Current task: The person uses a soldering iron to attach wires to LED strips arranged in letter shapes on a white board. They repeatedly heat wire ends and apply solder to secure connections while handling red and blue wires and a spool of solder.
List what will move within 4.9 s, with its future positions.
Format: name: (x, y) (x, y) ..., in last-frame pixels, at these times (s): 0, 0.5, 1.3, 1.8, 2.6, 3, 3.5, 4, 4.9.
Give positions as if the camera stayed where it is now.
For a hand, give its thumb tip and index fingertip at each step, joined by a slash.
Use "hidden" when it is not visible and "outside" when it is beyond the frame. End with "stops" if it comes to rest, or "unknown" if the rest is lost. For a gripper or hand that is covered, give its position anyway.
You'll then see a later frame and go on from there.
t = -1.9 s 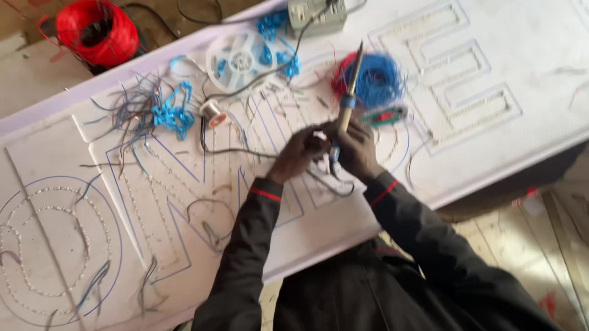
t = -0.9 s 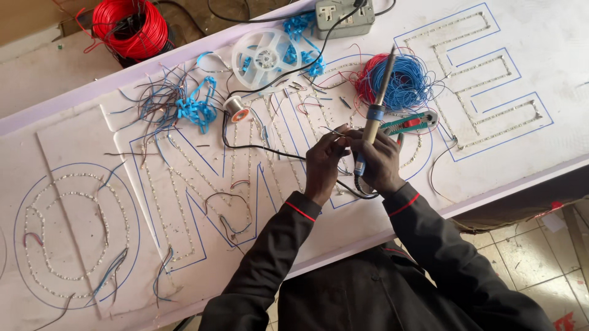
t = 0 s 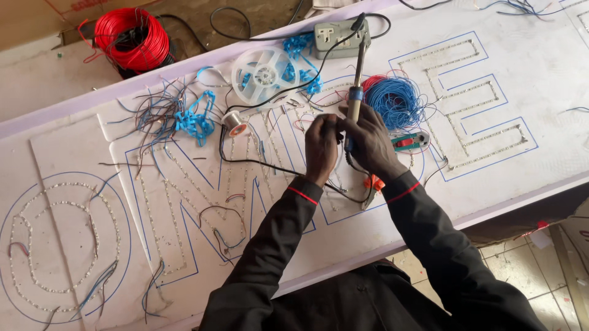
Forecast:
soldering iron with blue and cream handle: (355, 95) (350, 31) (348, 28) (348, 25) (346, 19) (347, 20) (364, 24) (367, 37) (354, 43)
grey power socket box: (341, 39) (341, 39) (341, 39) (341, 39) (341, 39) (341, 39) (360, 51) (369, 50) (363, 56)
left hand: (332, 119)/(341, 125) (320, 67)/(329, 66) (342, 75)/(342, 68) (347, 75)/(347, 70) (338, 84)/(341, 74) (339, 74)/(328, 61) (345, 77)/(336, 69) (356, 84)/(349, 71) (354, 82)/(343, 69)
right hand: (344, 135)/(339, 131) (345, 66)/(331, 62) (356, 52)/(343, 44) (374, 59)/(340, 37) (339, 61)/(344, 42) (348, 59)/(344, 43) (364, 62)/(362, 44) (390, 63)/(392, 54) (383, 60)/(383, 51)

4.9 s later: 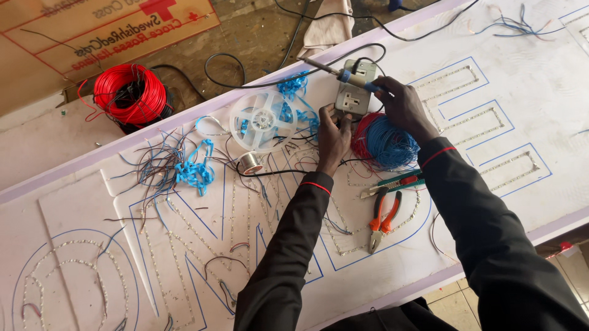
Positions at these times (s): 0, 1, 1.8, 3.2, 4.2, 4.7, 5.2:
soldering iron with blue and cream handle: (345, 76) (346, 82) (347, 78) (360, 81) stops
short thin wire piece: hidden hidden hidden hidden hidden (327, 143) (300, 185)
left hand: (347, 115)/(336, 102) (341, 113)/(335, 102) (345, 113)/(336, 103) (343, 112)/(335, 102) (333, 116)/(326, 104) (324, 139)/(324, 135) (294, 187)/(299, 179)
right hand: (376, 92)/(375, 83) (380, 92)/(375, 78) (375, 99)/(376, 85) (390, 98)/(392, 87) (397, 97)/(402, 74) (337, 153)/(333, 146) (327, 187)/(324, 184)

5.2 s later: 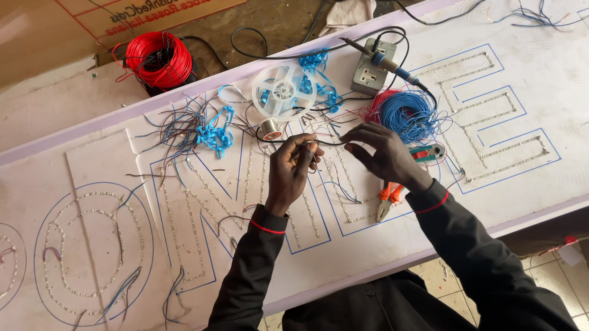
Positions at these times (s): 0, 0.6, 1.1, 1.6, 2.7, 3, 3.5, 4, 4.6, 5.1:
soldering iron with blue and cream handle: (378, 59) (378, 59) (379, 57) (379, 58) (363, 81) (373, 69) (378, 63) (379, 58) stops
short thin wire piece: (318, 145) (318, 168) (319, 167) (319, 167) (318, 165) hidden hidden hidden hidden hidden
left hand: (313, 146)/(317, 141) (320, 164)/(314, 147) (318, 165)/(315, 151) (318, 165)/(316, 152) (317, 163)/(314, 150) (317, 163)/(314, 150) (316, 165)/(314, 153) stops
right hand: (345, 146)/(341, 143) (336, 150)/(331, 144) (401, 80)/(398, 73) (394, 85)/(396, 70) (349, 102)/(354, 100) (355, 86)/(359, 84) (357, 76)/(361, 76) (360, 73)/(365, 75) stops

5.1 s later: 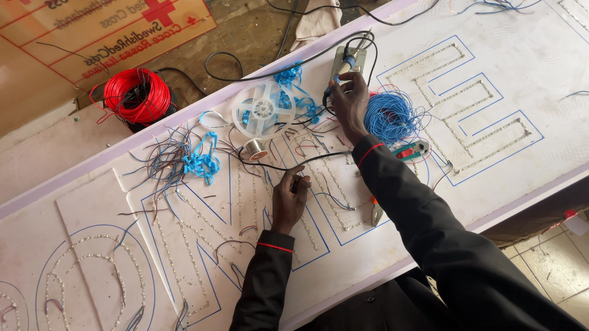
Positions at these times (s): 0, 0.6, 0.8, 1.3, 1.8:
left hand: (304, 177)/(304, 168) (305, 177)/(304, 168) (306, 177)/(304, 168) (306, 177)/(290, 157) (306, 178)/(288, 155)
right hand: (334, 82)/(340, 78) (335, 82)/(337, 77) (340, 84)/(342, 80) (306, 161)/(303, 156) (302, 174)/(299, 170)

